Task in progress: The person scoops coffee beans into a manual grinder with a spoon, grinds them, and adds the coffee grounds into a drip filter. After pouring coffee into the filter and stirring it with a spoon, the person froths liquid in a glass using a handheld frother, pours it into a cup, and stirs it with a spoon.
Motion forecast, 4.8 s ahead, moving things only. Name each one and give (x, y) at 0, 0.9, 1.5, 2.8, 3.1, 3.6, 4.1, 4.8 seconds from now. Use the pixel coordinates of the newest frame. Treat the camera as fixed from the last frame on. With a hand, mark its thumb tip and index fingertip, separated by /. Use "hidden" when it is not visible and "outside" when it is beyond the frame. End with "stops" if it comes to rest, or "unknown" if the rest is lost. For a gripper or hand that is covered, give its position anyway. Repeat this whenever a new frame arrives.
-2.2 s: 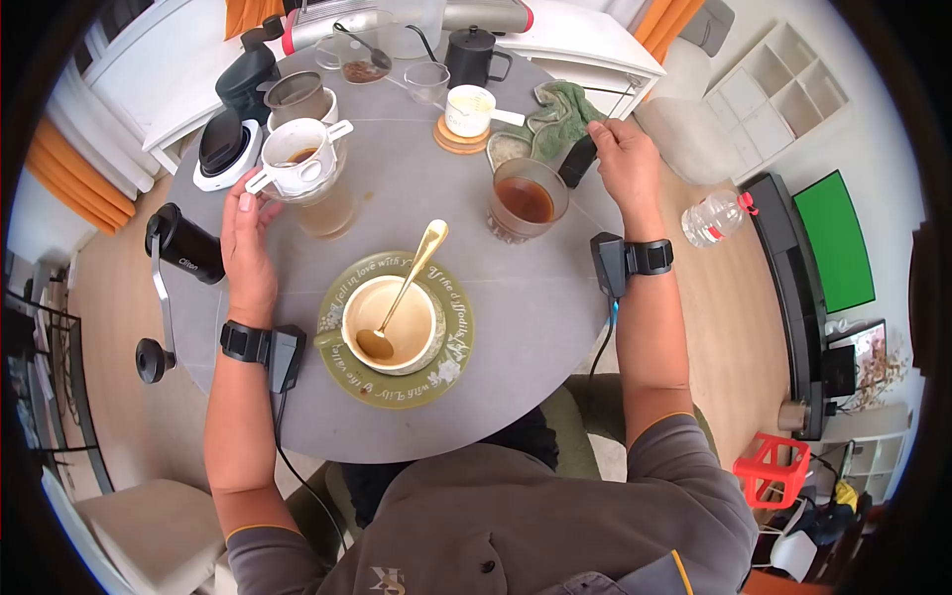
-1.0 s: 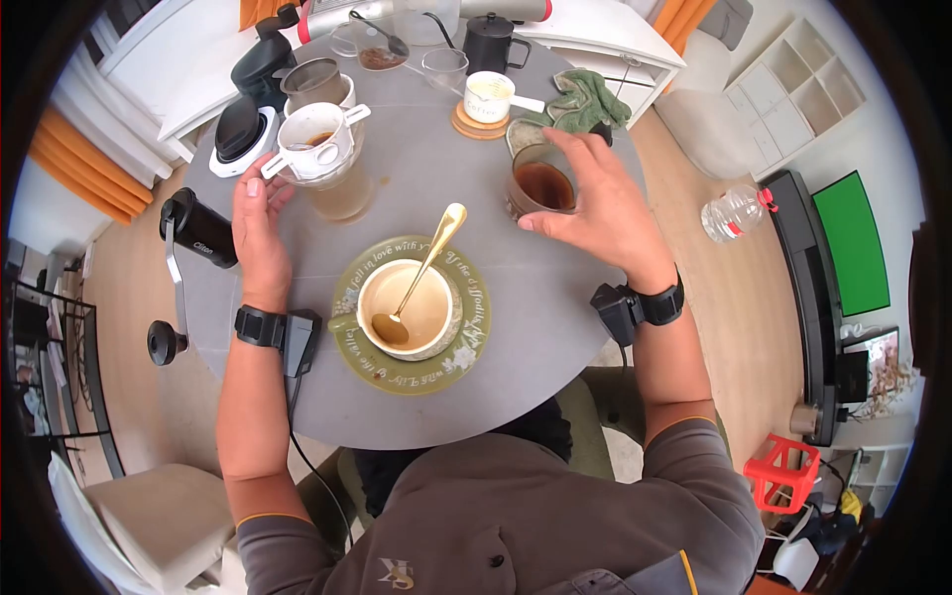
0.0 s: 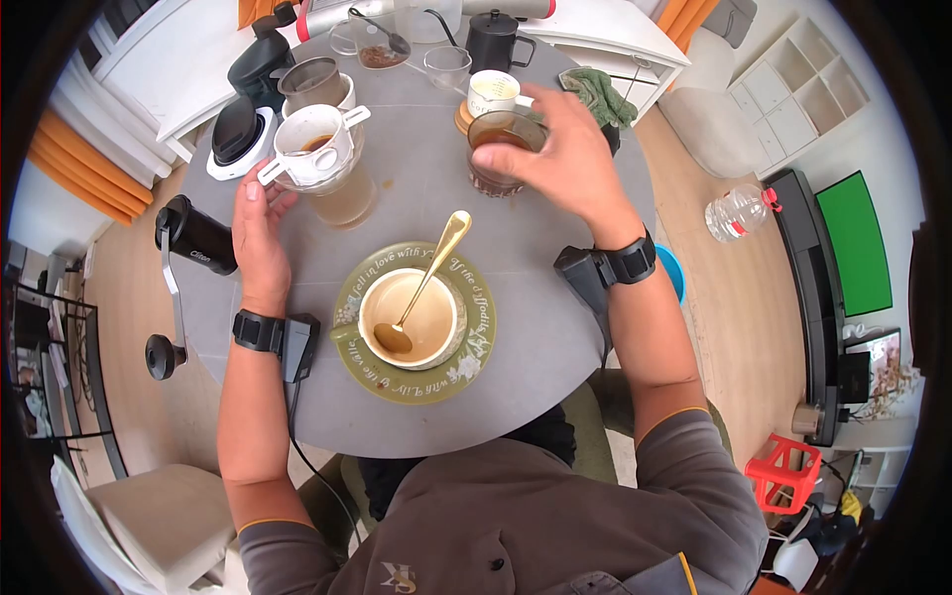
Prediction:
left hand: (249, 185)/(270, 157) (253, 189)/(277, 161) (254, 189)/(280, 163) (262, 188)/(285, 161) (264, 185)/(286, 160) (266, 188)/(284, 160) (257, 187)/(269, 176) (266, 174)/(278, 185)
right hand: (482, 155)/(528, 93) (535, 116)/(521, 112) (539, 115)/(520, 111) (534, 119)/(521, 112) stops

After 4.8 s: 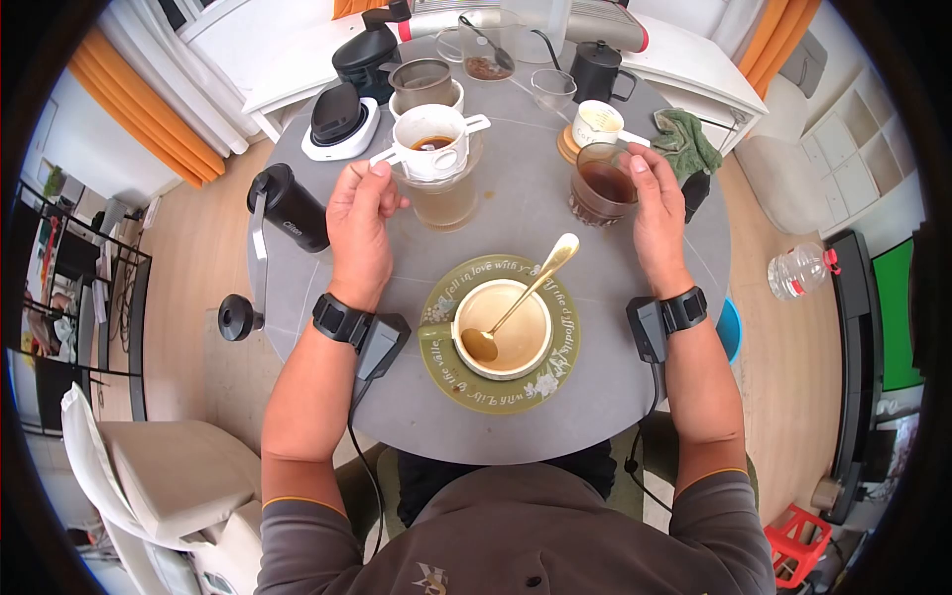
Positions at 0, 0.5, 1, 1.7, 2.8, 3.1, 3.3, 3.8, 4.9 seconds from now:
black cylindrical manual grinder body: (293, 210) (293, 210) (293, 210) (293, 210) (293, 210) (293, 210) (293, 210) (298, 203) (290, 157)
grinder crank handle with lid and black knob: (259, 250) (259, 250) (259, 250) (259, 250) (259, 250) (259, 250) (259, 250) (264, 237) (275, 136)
left hand: (378, 162)/(388, 176) (377, 166)/(384, 178) (377, 170)/(385, 176) (377, 169)/(386, 176) (371, 176)/(377, 178) (351, 249)/(351, 247) (303, 293)/(299, 297) (332, 204)/(310, 177) (327, 150)/(297, 141)
right hand: (637, 158)/(626, 147) (636, 160)/(627, 147) (636, 159)/(626, 147) (635, 159)/(626, 148) (646, 163)/(651, 137) (658, 169)/(663, 137) (680, 174)/(683, 140) (708, 174)/(725, 107) (388, 143)/(400, 126)

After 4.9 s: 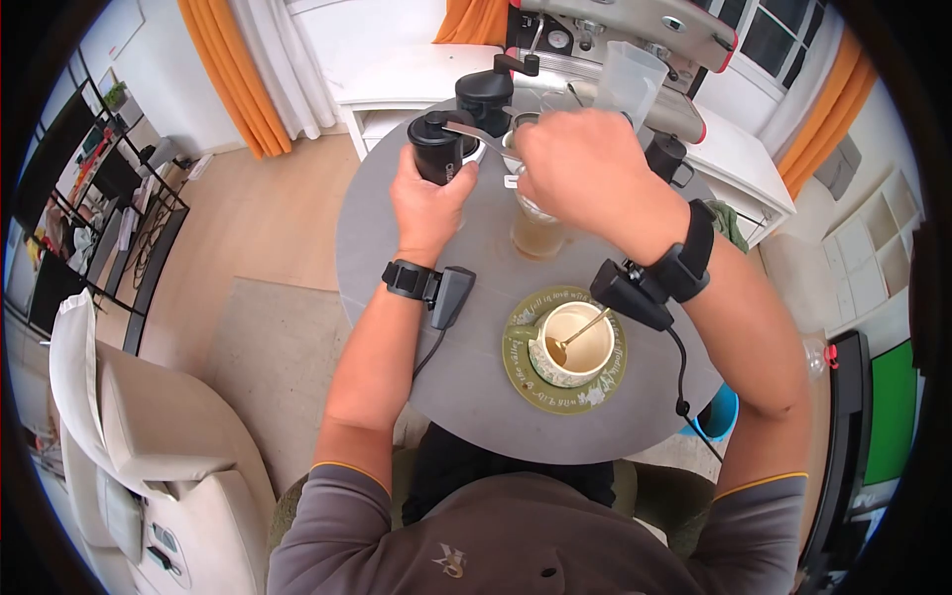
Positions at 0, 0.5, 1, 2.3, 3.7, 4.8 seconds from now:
black cylindrical manual grinder body: (437, 156) (446, 161) (445, 177) (485, 194) (473, 184) (464, 181)
grinder crank handle with lid and black knob: (479, 137) (489, 140) (692, 89) (654, 321) stops
long silver spoon: hidden hidden hidden hidden (599, 147) (558, 120)
left hand: (472, 163)/(446, 145) (477, 175)/(462, 157) (470, 179)/(467, 163) (503, 208)/(494, 164) (500, 204)/(485, 160) (492, 204)/(477, 165)
right hand: (542, 176)/(552, 167) (542, 167)/(549, 162) (704, 110)/(719, 115) (672, 343)/(674, 345) (613, 134)/(614, 133) (563, 99)/(564, 102)

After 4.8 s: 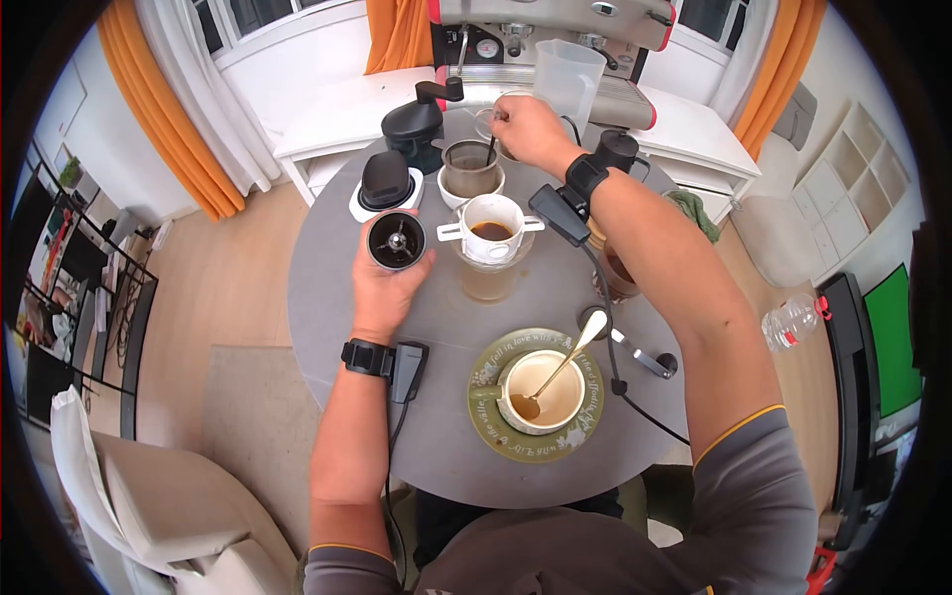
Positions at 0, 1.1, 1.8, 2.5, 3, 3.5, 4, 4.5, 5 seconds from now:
long silver spoon: (492, 143) (497, 139) (513, 108) (439, 164) (402, 220) (410, 226) (427, 225) (417, 245) (424, 265)
right hand: (492, 120)/(495, 123) (519, 112)/(518, 128) (535, 82)/(536, 101) (458, 112)/(466, 134) (425, 209)/(441, 200) (447, 209)/(454, 208) (462, 212)/(465, 201) (466, 249)/(469, 246) (465, 239)/(456, 226)

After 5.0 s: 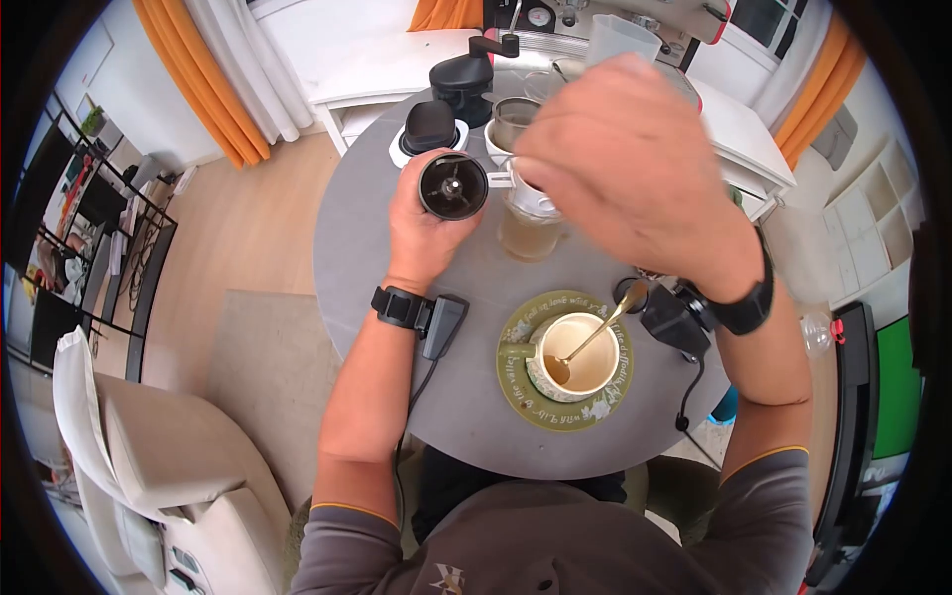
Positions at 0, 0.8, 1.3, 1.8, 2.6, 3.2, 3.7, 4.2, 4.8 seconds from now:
black cylindrical manual grinder body: (452, 187) (460, 195) (465, 197) (464, 195) (462, 198) (471, 205) (471, 203) (475, 203) (486, 209)
long silver spoon: (481, 201) (490, 237) (503, 243) (509, 230) (517, 211) (505, 236) (500, 240) (528, 215) (504, 210)
left hand: (482, 204)/(453, 159) (486, 211)/(460, 161) (487, 206)/(465, 164) (486, 203)/(464, 161) (489, 212)/(466, 162) (494, 213)/(472, 167) (493, 210)/(468, 167) (499, 213)/(475, 167) (511, 220)/(485, 171)
right hand: (536, 173)/(531, 157) (536, 272)/(532, 256) (554, 287)/(547, 265) (613, 276)/(605, 243) (545, 240)/(531, 229) (548, 287)/(524, 265) (549, 309)/(522, 271) (588, 300)/(562, 257) (545, 243)/(527, 226)

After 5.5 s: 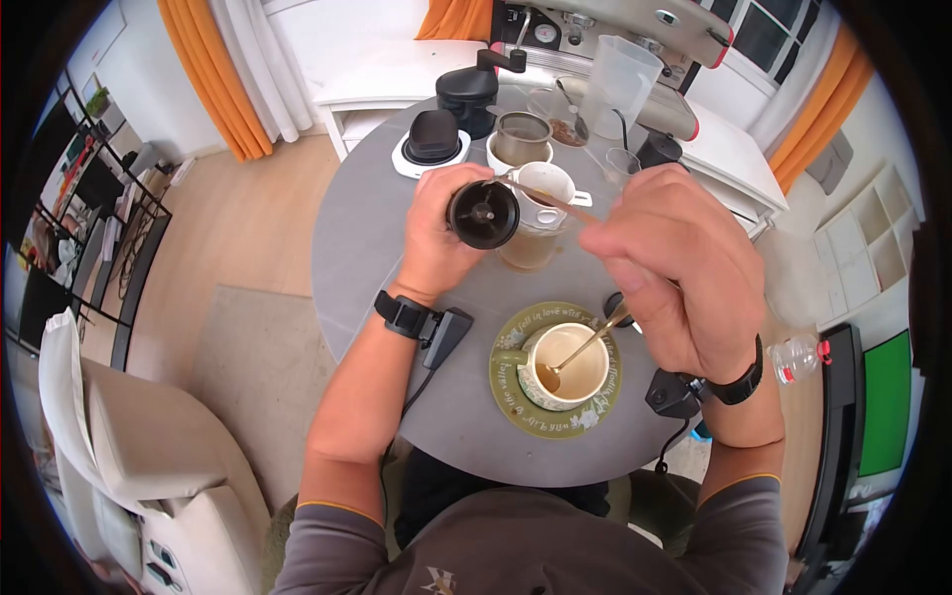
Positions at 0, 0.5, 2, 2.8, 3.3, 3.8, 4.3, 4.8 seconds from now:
black cylindrical manual grinder body: (483, 214) (473, 207) (448, 192) (453, 191) (454, 191) (458, 188) stops
long silver spoon: (547, 198) (557, 201) (556, 117) (554, 124) (564, 115) (536, 119) (515, 135) (493, 154)
left hand: (504, 225)/(488, 180) (496, 221)/(479, 175) (483, 209)/(456, 168) (482, 210)/(458, 168) (483, 209)/(460, 168) (478, 208)/(456, 169) stops
right hand: (606, 258)/(592, 235) (613, 245)/(591, 230) (587, 97)/(576, 102) (583, 100)/(573, 105) (600, 98)/(587, 101) (599, 81)/(577, 91) (551, 91)/(536, 108) (496, 149)/(487, 146)

